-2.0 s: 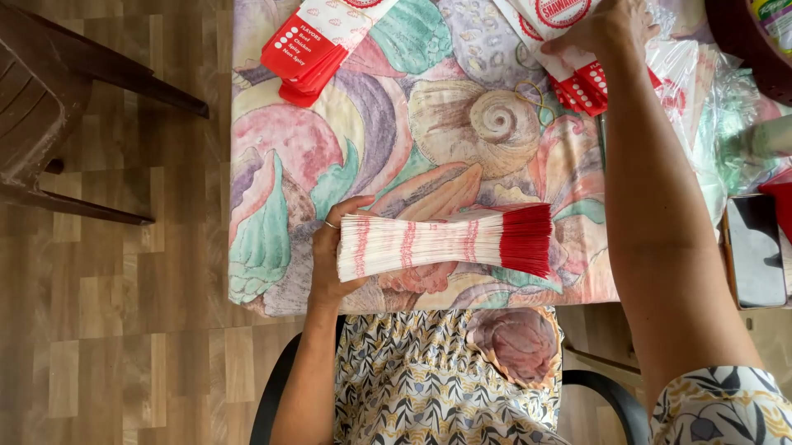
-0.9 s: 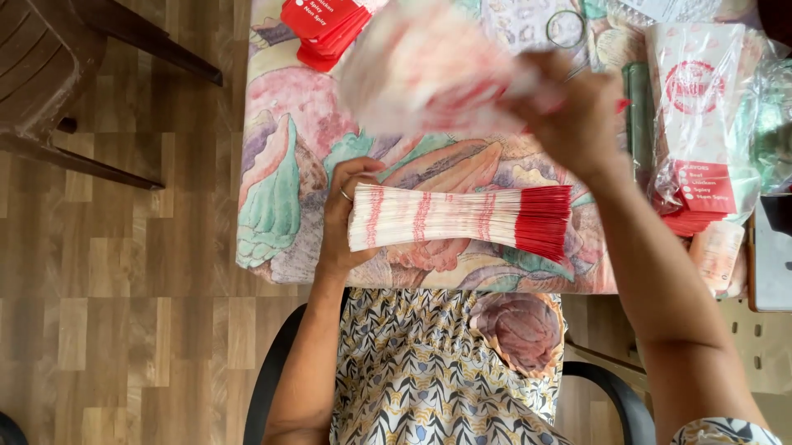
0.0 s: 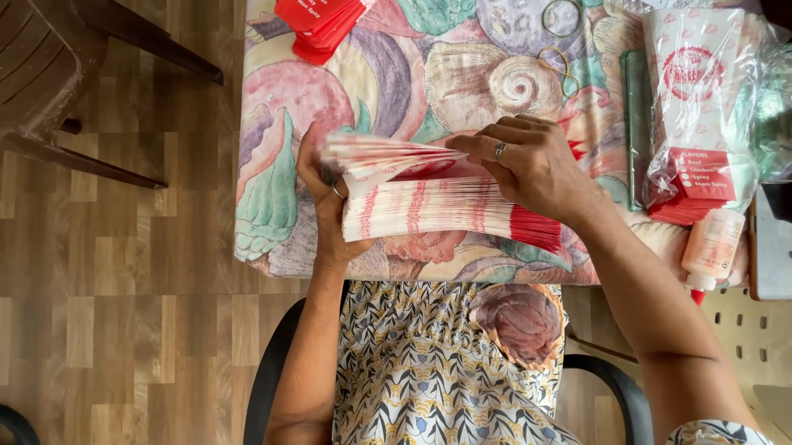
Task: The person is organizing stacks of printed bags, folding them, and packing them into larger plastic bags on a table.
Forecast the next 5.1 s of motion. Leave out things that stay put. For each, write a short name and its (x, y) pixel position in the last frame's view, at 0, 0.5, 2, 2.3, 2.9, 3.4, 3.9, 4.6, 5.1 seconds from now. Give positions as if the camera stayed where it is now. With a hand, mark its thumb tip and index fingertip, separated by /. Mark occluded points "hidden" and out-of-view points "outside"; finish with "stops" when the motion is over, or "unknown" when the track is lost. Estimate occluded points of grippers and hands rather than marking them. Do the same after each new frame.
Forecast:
thin stack of red and white printed bags: (439, 157) (441, 165) (442, 153) (442, 158) (444, 172) (454, 170) stops
single red and white printed bag: hidden hidden hidden hidden (450, 143) (489, 136) (534, 42) (464, 141) hidden
left hand: (387, 190)/(357, 158) (380, 193)/(359, 156) (391, 206)/(351, 169) (387, 199)/(320, 141) (382, 199)/(354, 146) (388, 203)/(356, 147) (390, 215)/(372, 166) (391, 208)/(373, 172) (383, 221)/(353, 149)
right hand: (467, 151)/(453, 152) (467, 176)/(454, 149) (451, 156)/(448, 148) (462, 145)/(467, 145) (486, 125)/(491, 129) (531, 142)/(547, 138) (663, 16)/(668, 62) (507, 113)/(502, 113) unknown

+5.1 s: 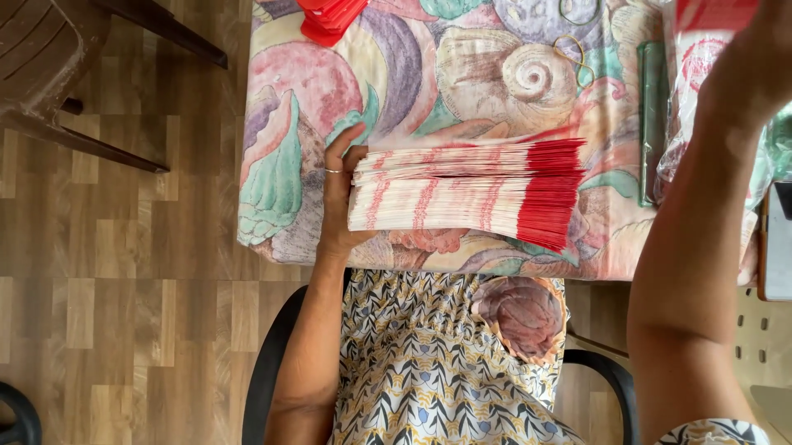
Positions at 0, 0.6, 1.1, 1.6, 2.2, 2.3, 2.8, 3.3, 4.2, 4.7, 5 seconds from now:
thick stack of red and white printed bags: (463, 204) (463, 208) (463, 200) (466, 180) stops
left hand: (390, 208)/(361, 133) (378, 197)/(354, 114) (386, 211)/(361, 125) (398, 225)/(363, 131) (391, 224)/(353, 133) (397, 219)/(364, 137) (386, 211)/(363, 140) (394, 216)/(369, 135) (402, 206)/(369, 143) (400, 197)/(373, 140) (400, 199)/(370, 141)

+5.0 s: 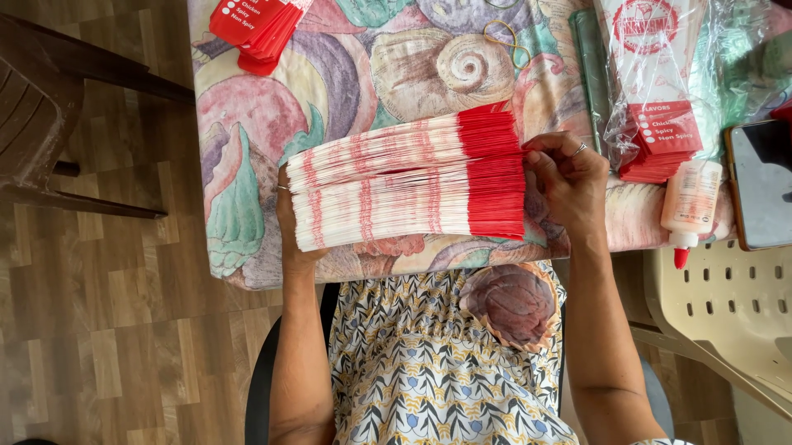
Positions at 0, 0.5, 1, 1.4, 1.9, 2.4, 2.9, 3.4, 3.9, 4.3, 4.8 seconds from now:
left hand: (346, 206)/(307, 155) (349, 204)/(311, 155) (352, 222)/(312, 159) (348, 229)/(311, 159) (341, 232)/(303, 153) (322, 190)/(318, 162) (354, 219)/(321, 178) (349, 191)/(319, 169) (351, 208)/(300, 148) (356, 213)/(299, 146) (342, 200)/(305, 152)
right hand: (526, 151)/(528, 150) (521, 154)/(525, 151) (523, 150)/(522, 148) (528, 161)/(518, 149) (590, 177)/(557, 114) (562, 156)/(504, 109) (548, 114)/(527, 72) (515, 266)/(494, 122) (489, 210)/(494, 125) (480, 242)/(521, 93) (421, 248)/(456, 112)

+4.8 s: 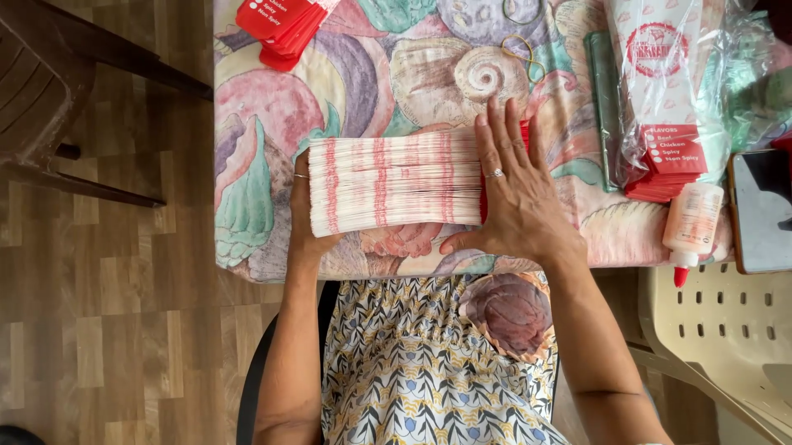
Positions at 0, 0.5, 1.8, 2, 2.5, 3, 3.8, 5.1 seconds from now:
thick stack of red and white printed bags: (418, 179) (413, 180) (537, 103) (535, 106) (543, 108) (529, 125) (526, 132) (529, 107)
left hand: (362, 197)/(329, 147) (381, 227)/(309, 121) (506, 165)/(490, 86) (502, 171)/(493, 82) (514, 154)/(493, 150) (527, 164)/(514, 128) (511, 171)/(508, 127) (496, 133)/(492, 110)
right hand: (435, 250)/(482, 118) (488, 175)/(471, 163) (510, 154)/(514, 120) (516, 149)/(527, 119) (543, 115)/(558, 109) (525, 157)/(539, 133) (523, 151)/(545, 125) (507, 143)/(524, 92)

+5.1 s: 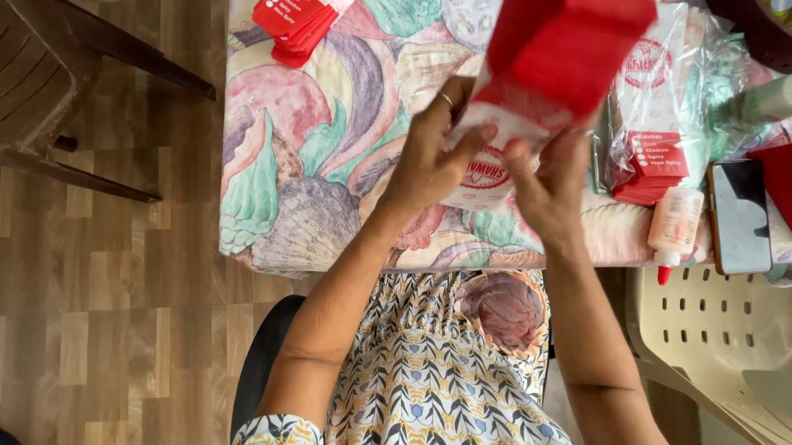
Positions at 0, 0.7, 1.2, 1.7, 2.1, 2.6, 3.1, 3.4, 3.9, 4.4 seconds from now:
left hand: (496, 128)/(492, 108) (510, 167)/(461, 59) (514, 183)/(473, 70) (516, 179)/(465, 64) (515, 179)/(467, 65) (514, 175)/(466, 63) (521, 186)/(476, 74) (518, 188)/(449, 71) (525, 184)/(474, 69) (512, 158)/(448, 68)
right hand: (506, 137)/(522, 93) (499, 172)/(484, 152) (597, 220)/(650, 32) (622, 165)/(602, 54) (592, 58)/(617, 46) (623, 58)/(617, 56) (506, 214)/(490, 162) (508, 182)/(494, 162) (520, 179)/(504, 142) (505, 155)/(509, 158)

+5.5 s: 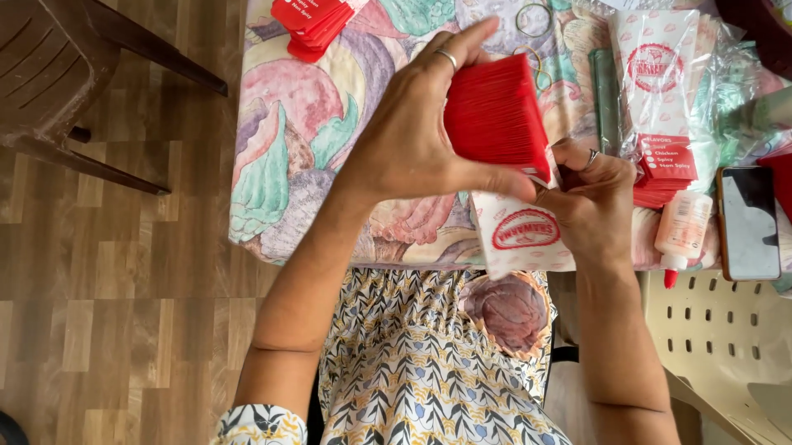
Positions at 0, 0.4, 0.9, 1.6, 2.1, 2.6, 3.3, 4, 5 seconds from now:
thick stack of red and white printed bags: (514, 167) (496, 190) (515, 106) (528, 102) (541, 146) (497, 168) (524, 208) outside (723, 257)
clear plastic bag packed with printed bags: (658, 105) (658, 105) (658, 105) (658, 105) (658, 105) (658, 105) (658, 105) (658, 105) (354, 157)
left hand: (531, 197)/(493, 19) (476, 159)/(453, 121) (473, 161)/(473, 102) (495, 156)/(486, 126) (528, 169)/(516, 152) (491, 155)/(471, 160) (481, 129)/(461, 128) (686, 158)/(770, 133) (491, 60)/(523, 32)
right hand: (511, 185)/(522, 155) (499, 194)/(509, 174) (510, 150)/(560, 119) (515, 140)/(516, 122) (547, 139)/(550, 130) (519, 216)/(524, 214) (545, 271)/(570, 245) (770, 427)/(756, 401) (701, 350)/(692, 351)

